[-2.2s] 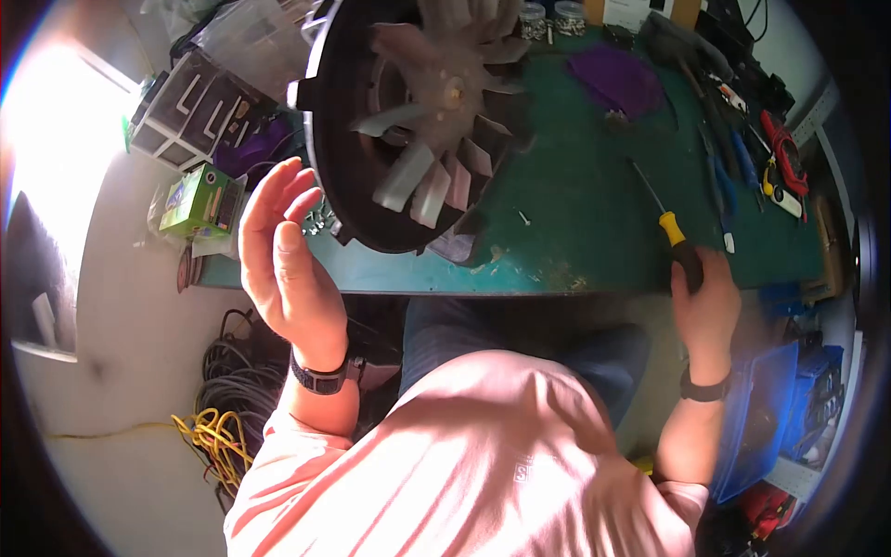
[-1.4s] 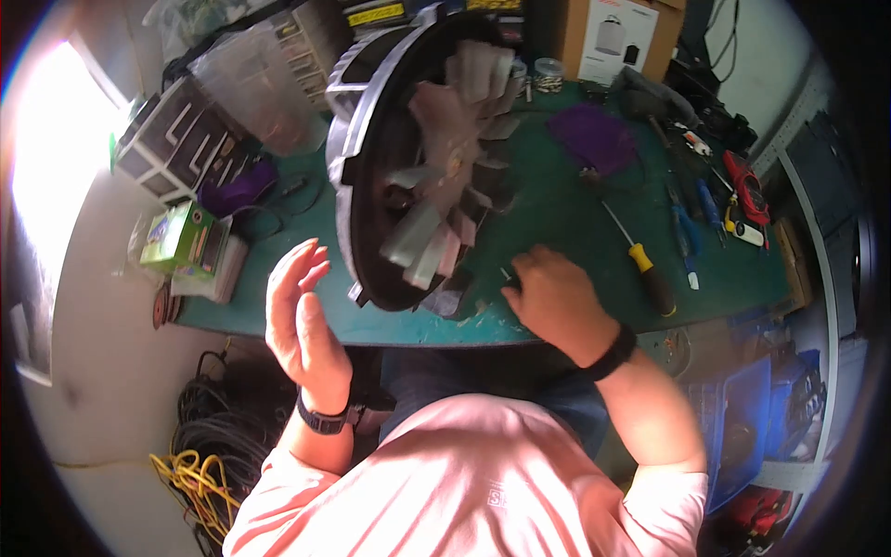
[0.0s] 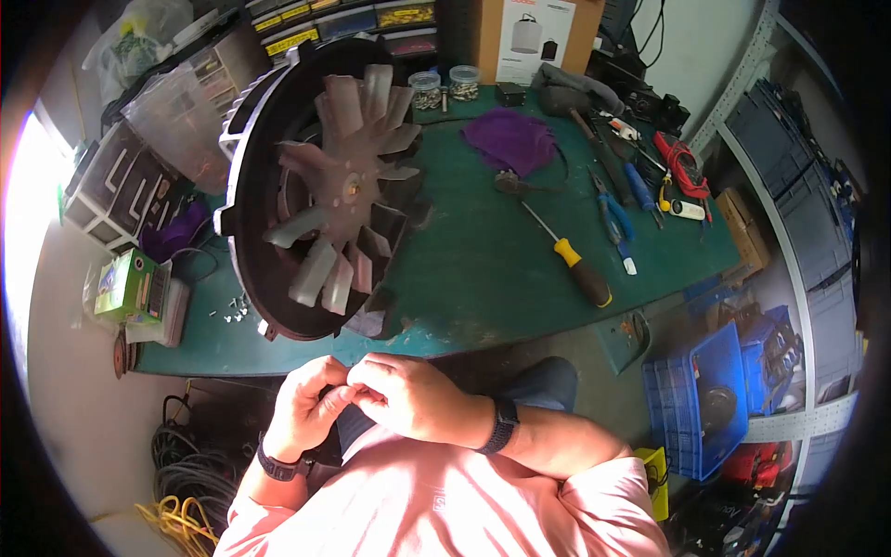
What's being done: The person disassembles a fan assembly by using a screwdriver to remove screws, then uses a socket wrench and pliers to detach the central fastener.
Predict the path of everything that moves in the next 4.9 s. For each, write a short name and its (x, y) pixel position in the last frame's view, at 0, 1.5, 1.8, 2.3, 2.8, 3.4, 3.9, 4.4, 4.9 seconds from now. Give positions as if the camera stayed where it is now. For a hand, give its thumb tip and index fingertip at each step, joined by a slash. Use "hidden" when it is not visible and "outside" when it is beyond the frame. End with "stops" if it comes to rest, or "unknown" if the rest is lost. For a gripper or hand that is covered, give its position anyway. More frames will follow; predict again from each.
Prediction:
yellow and black screwdriver: (567, 252) (567, 252) (567, 252) (569, 248) (580, 232) (576, 242) (514, 189) (446, 169) (421, 195)
left hand: (355, 391)/(352, 390) (198, 268)/(196, 259) (220, 256)/(183, 191) (264, 220)/(233, 193) (205, 251)/(205, 212) (204, 248)/(195, 216) (224, 189)/(194, 146) (224, 190)/(197, 137) (227, 188)/(206, 140)
right hand: (359, 401)/(358, 387) (589, 284)/(594, 268) (582, 276)/(594, 248) (582, 271)/(592, 259) (598, 254)/(605, 236) (611, 280)/(614, 234) (567, 241)/(571, 173) (500, 229)/(499, 160) (474, 269)/(476, 201)

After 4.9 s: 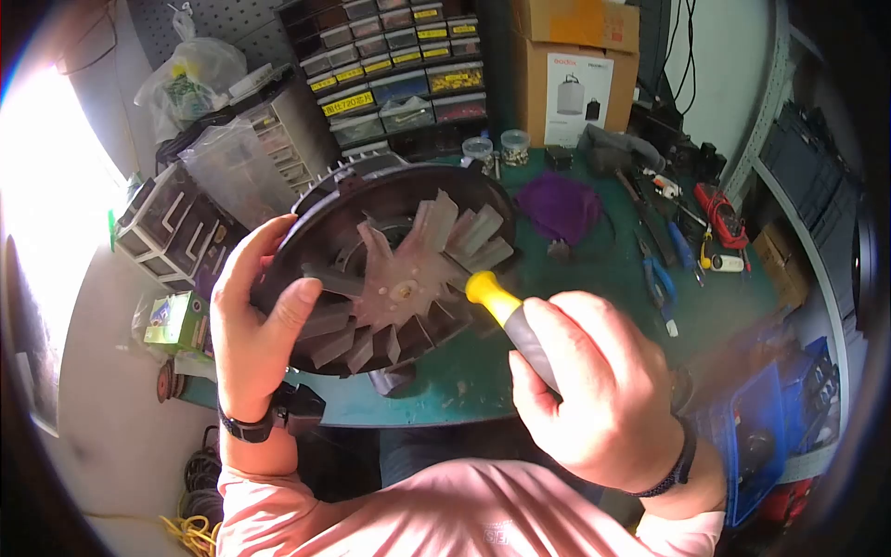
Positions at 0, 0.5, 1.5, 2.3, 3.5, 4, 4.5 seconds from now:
left hand: (315, 279)/(286, 224) (333, 276)/(293, 218) (346, 275)/(291, 217) stops
right hand: (534, 361)/(540, 311) (524, 354)/(533, 303) (514, 370)/(523, 316) (518, 365)/(522, 312) (513, 365)/(521, 310) (520, 352)/(523, 305) (518, 358)/(520, 315)

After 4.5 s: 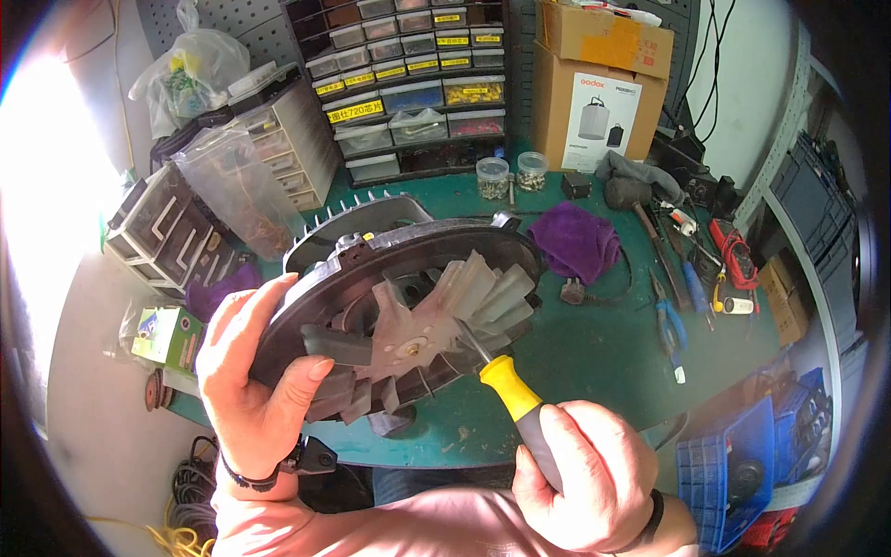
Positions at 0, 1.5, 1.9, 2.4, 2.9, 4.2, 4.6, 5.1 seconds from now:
black fan assembly with metal blades: (397, 312) (398, 310) (397, 312) (413, 311) (423, 313) (401, 333) stops
yellow and black screwdriver: (508, 384) (511, 380) (513, 378) (518, 378) (523, 379) (517, 370) (531, 355) (509, 369)
left hand: (349, 365)/(283, 278) (347, 360)/(281, 279) (351, 361)/(282, 278) (314, 360)/(281, 280) (280, 330)/(280, 280) (281, 324)/(282, 281) (273, 316)/(275, 270) (270, 312)/(271, 268)
right hand: (540, 446)/(552, 412) (544, 443)/(555, 407) (537, 444)/(557, 401) (539, 444)/(557, 399) (560, 428)/(544, 377) (556, 412)/(548, 370) (615, 377)/(570, 351) (565, 417)/(545, 377)

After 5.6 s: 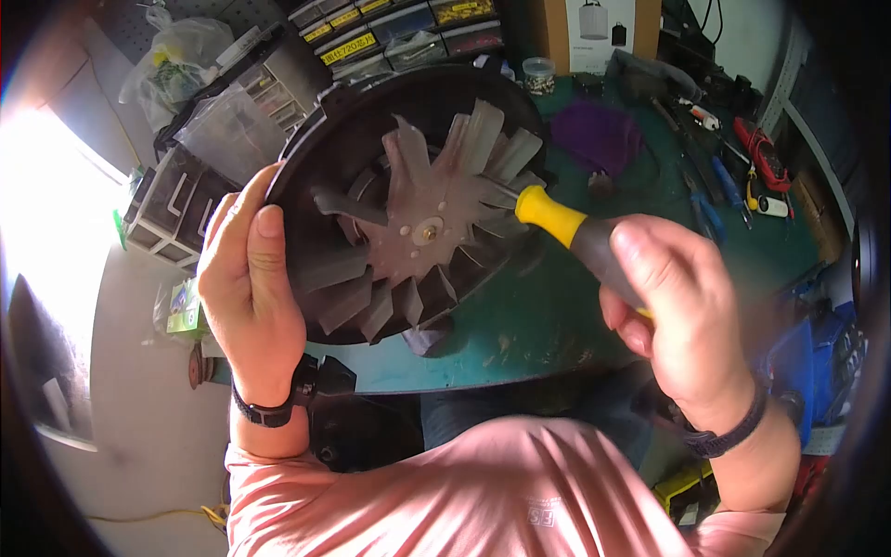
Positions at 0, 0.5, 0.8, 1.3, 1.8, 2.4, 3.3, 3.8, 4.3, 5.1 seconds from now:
yellow and black screwdriver: (548, 216) (553, 217) (544, 218) (550, 220) (556, 214) (538, 207) (561, 201) (548, 209) (554, 206) (594, 214)
left hand: (271, 204)/(272, 168) (275, 203)/(276, 168) (273, 204)/(274, 169) (269, 203)/(271, 170) (269, 201)/(272, 169) (270, 202)/(272, 168) (269, 199)/(272, 167) (272, 199)/(273, 165) (271, 200)/(273, 164) (245, 209)/(242, 176)
right hand: (617, 236)/(597, 241) (644, 207)/(605, 244) (618, 275)/(600, 232) (605, 265)/(594, 225) (618, 235)/(604, 211) (601, 267)/(599, 198) (644, 192)/(614, 196) (615, 267)/(593, 243) (604, 212)/(603, 196) (616, 266)/(616, 247)

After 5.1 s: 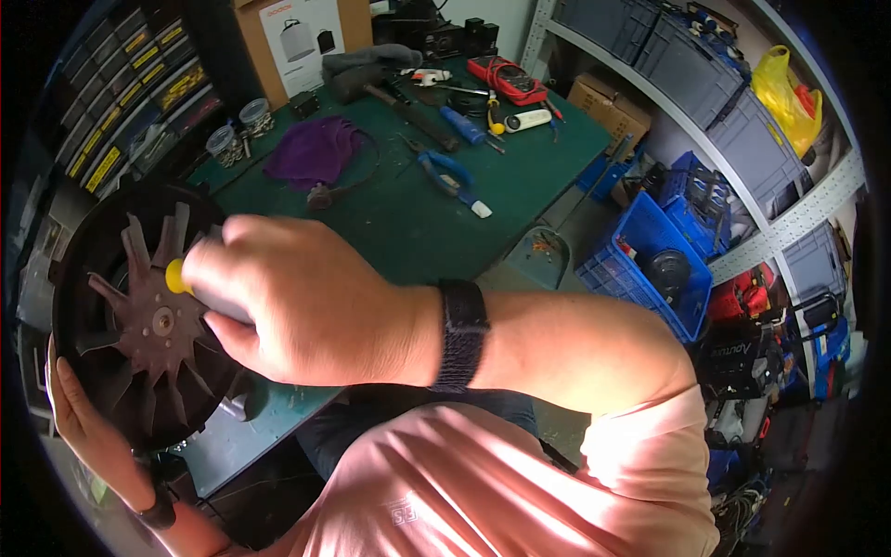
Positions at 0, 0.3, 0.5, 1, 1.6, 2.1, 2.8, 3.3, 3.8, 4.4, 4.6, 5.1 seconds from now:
yellow and black screwdriver: (181, 277) (190, 263) (187, 269) (191, 271) (190, 274) (186, 276) (186, 257) (166, 281) (182, 280) (175, 276) (184, 276) (188, 277)
left hand: (61, 369)/(53, 343) (60, 368)/(54, 340) (59, 370)/(53, 343) (59, 364)/(54, 334) (60, 365)/(55, 338) (60, 365)/(54, 335) (56, 364)/(52, 332) (176, 327)/(233, 286) (204, 280)/(243, 289) (196, 289)/(252, 252) (211, 294)/(262, 248) (211, 273)/(268, 238)
right hand: (222, 304)/(222, 286) (216, 263)/(235, 234) (209, 284)/(222, 256) (221, 288)/(237, 249) (223, 307)/(222, 245) (221, 313)/(224, 251) (220, 308)/(197, 270) (210, 289)/(181, 229) (237, 270)/(265, 285) (240, 317)/(252, 261) (241, 276)/(303, 319) (249, 297)/(272, 261)

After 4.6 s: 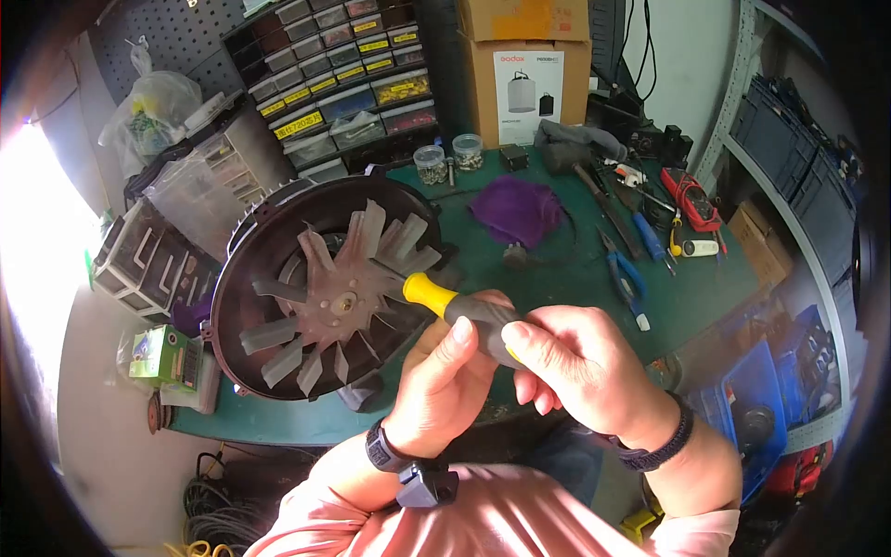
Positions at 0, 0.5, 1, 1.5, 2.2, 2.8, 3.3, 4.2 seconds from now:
left hand: (455, 324)/(505, 302) (462, 307)/(515, 297) (464, 299)/(521, 285) (473, 306)/(524, 279) (469, 310)/(522, 270) (466, 307)/(521, 264) (470, 310)/(521, 263) (480, 318)/(538, 273)
right hand: (507, 329)/(528, 377) (504, 347)/(524, 323) (510, 354)/(507, 303) (520, 358)/(521, 317) (523, 345)/(515, 337) (516, 357)/(524, 356) (519, 348)/(514, 330) (519, 364)/(509, 324)

